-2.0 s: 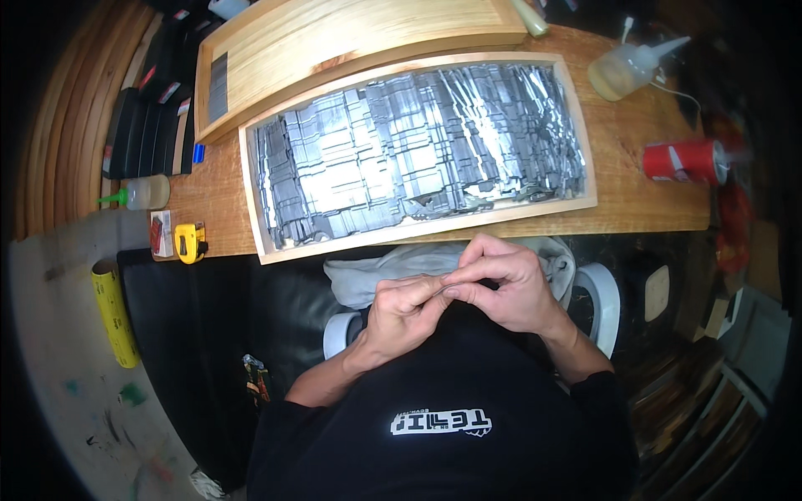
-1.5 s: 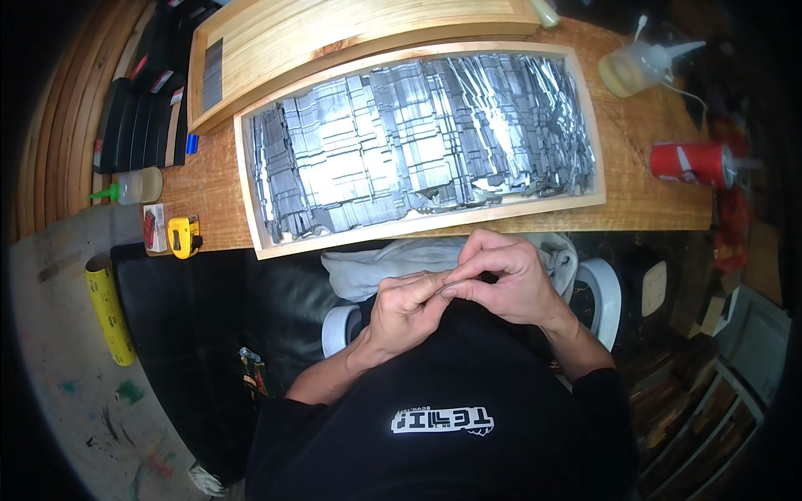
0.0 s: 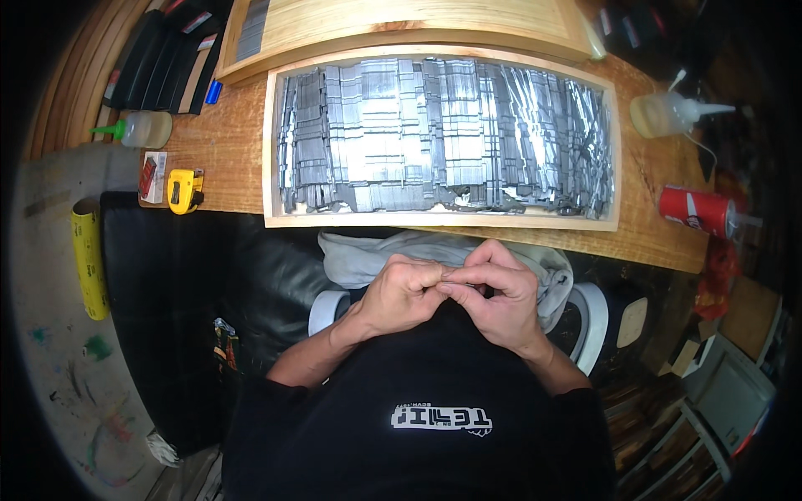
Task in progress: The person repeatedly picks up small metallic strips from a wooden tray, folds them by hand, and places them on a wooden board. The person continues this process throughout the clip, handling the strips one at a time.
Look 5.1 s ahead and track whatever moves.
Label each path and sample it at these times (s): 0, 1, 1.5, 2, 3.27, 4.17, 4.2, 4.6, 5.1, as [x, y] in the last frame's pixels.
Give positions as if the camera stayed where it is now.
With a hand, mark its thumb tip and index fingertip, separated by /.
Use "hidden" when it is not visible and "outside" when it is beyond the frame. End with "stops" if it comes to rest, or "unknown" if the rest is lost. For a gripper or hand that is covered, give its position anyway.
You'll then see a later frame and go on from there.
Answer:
bundle of thin metal strips: [446, 282] [447, 283] [447, 283] [452, 279] [447, 284] [476, 282] [488, 281] [696, 236] [545, 281]
left hand: [453, 288]/[465, 274] [451, 290]/[459, 278] [450, 290]/[456, 280] [452, 284]/[459, 271] [456, 285]/[459, 274] [459, 286]/[468, 266] [459, 286]/[468, 265] [481, 274]/[493, 256] [537, 270]/[566, 260]
right hand: [443, 289]/[446, 273] [444, 292]/[446, 273] [444, 290]/[448, 276] [445, 285]/[447, 271] [449, 288]/[450, 276] [484, 278]/[487, 271] [501, 277]/[505, 270] [706, 215]/[708, 209] [548, 286]/[560, 271]

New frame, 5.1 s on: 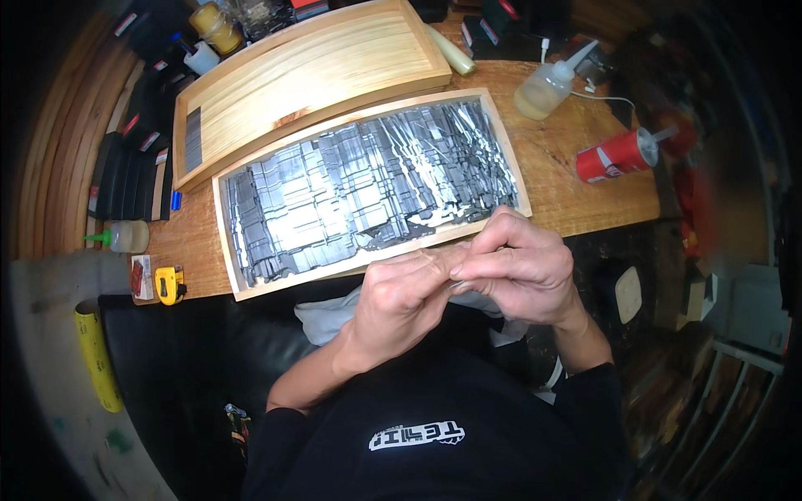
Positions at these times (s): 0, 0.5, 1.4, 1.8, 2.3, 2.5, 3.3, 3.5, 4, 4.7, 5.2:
bundle of thin metal strips: [456, 281] [453, 336] [402, 320] [401, 320] [388, 305] [394, 309] [446, 317] [450, 291] [438, 314] [426, 307] [423, 310]
left hand: [454, 275]/[472, 257] [462, 315]/[469, 312] [410, 324]/[409, 313] [411, 323]/[411, 316] [389, 298]/[395, 291] [397, 305]/[403, 297] [388, 298]/[426, 279] [415, 284]/[432, 274] [443, 297]/[449, 288] [422, 284]/[440, 284] [406, 276]/[427, 269]
right hand: [458, 284]/[454, 266] [442, 303]/[441, 296] [402, 323]/[396, 313] [400, 325]/[400, 315] [427, 339]/[420, 328] [426, 341]/[415, 333] [448, 322]/[445, 319] [450, 326]/[446, 325] [443, 354]/[438, 352] [431, 363]/[425, 351] [433, 365]/[427, 357]

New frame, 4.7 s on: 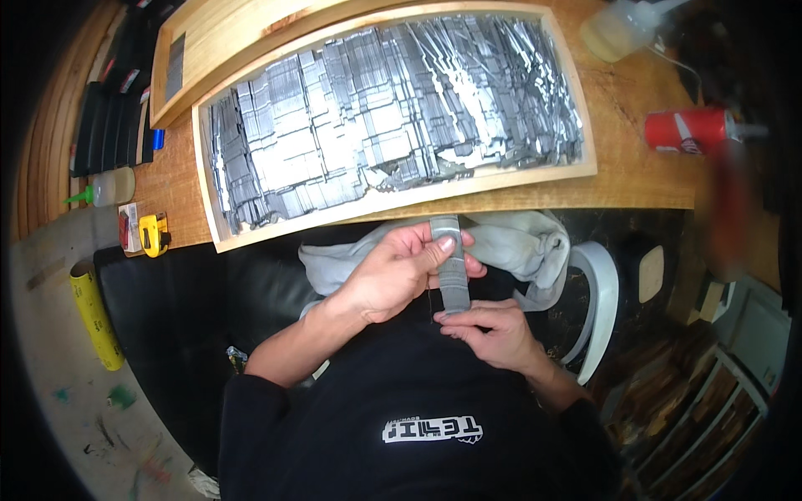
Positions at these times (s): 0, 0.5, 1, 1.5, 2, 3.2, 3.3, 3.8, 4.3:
bundle of thin metal strips: [450, 266] [445, 269] [453, 277] [447, 268] [446, 267] [483, 227] [473, 244] [423, 282] [420, 277]
left hand: [448, 239]/[470, 240] [429, 226]/[456, 218] [456, 251]/[470, 241] [459, 255]/[464, 242] [454, 251]/[462, 246] [466, 234]/[486, 219] [466, 270]/[484, 252] [433, 261]/[443, 257] [432, 254]/[443, 253]
right hand: [447, 331]/[442, 318] [450, 334]/[444, 325] [446, 342]/[441, 331] [443, 337]/[433, 325] [437, 332]/[431, 322] [458, 240]/[461, 212] [446, 266]/[447, 238] [427, 243]/[413, 242] [423, 229]/[415, 243]

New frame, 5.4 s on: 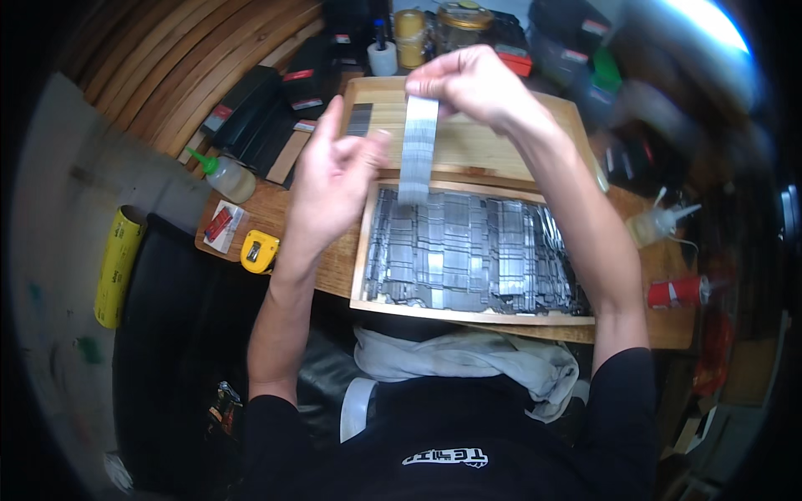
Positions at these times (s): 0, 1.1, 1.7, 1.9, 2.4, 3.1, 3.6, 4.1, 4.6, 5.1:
bundle of thin metal strips: [417, 148] [381, 129] [381, 141] [378, 133] stops
left hand: [384, 142]/[340, 110] [397, 181]/[393, 161] [397, 172]/[392, 161] [394, 173]/[389, 164] [431, 283]/[428, 273] [422, 275]/[420, 267] [435, 268]/[440, 269] [441, 273]/[443, 272] [459, 280]/[442, 267] [458, 287]/[437, 251]
right hand: [412, 87]/[411, 89] [398, 106]/[405, 118] [363, 113]/[366, 124] [369, 101]/[374, 109] [503, 229]/[503, 234] [478, 248]/[486, 257] [469, 311]/[480, 307] [479, 312]/[478, 304] [533, 241]/[532, 237] [513, 235]/[509, 231]

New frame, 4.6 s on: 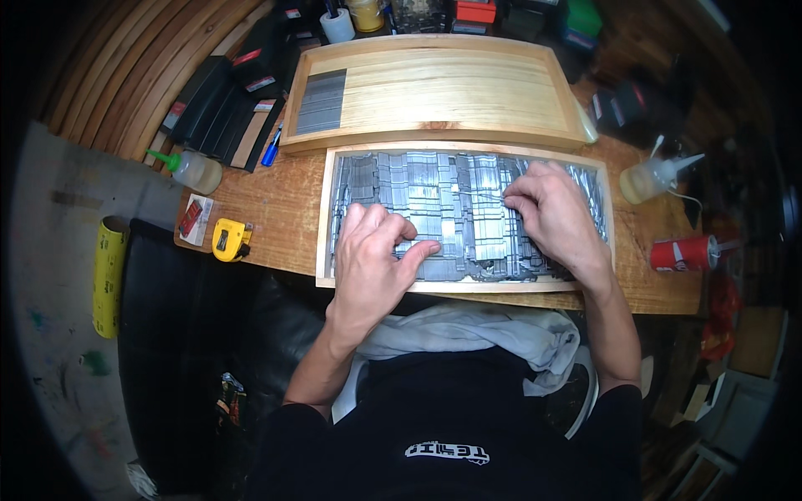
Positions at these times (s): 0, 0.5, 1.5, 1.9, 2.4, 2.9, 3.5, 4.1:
bundle of thin metal strips: hidden hidden [359, 236] [432, 342] [479, 354] [487, 345] [494, 347] [495, 347]
left hand: [431, 247]/[411, 234] [432, 255]/[404, 218] [351, 212]/[375, 200] [438, 328]/[457, 311] [495, 338]/[507, 331] [506, 330]/[521, 327] [485, 303]/[534, 330] [473, 291]/[532, 325]
right hand: [514, 198]/[512, 194] [489, 192]/[485, 189] [521, 250]/[522, 240] [462, 354]/[465, 346] [485, 406]/[480, 393] [464, 399]/[467, 384] [471, 396]/[474, 384] [476, 407]/[477, 395]

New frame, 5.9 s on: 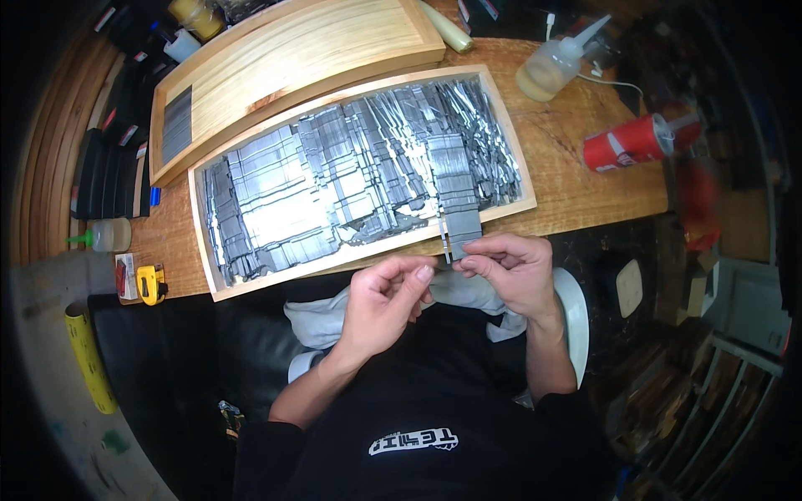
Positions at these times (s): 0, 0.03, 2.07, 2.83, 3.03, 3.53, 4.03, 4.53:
bundle of thin metal strips: [456, 200] [454, 200] [404, 306] [403, 327] stops
left hand: [425, 271]/[435, 267] [428, 266]/[437, 263] [411, 291]/[416, 281] [410, 314]/[416, 304] stops
right hand: [467, 262]/[464, 245] [465, 262]/[461, 246] [408, 366]/[404, 354] [526, 294]/[480, 289] [529, 294]/[484, 292] [532, 291]/[489, 297] unknown

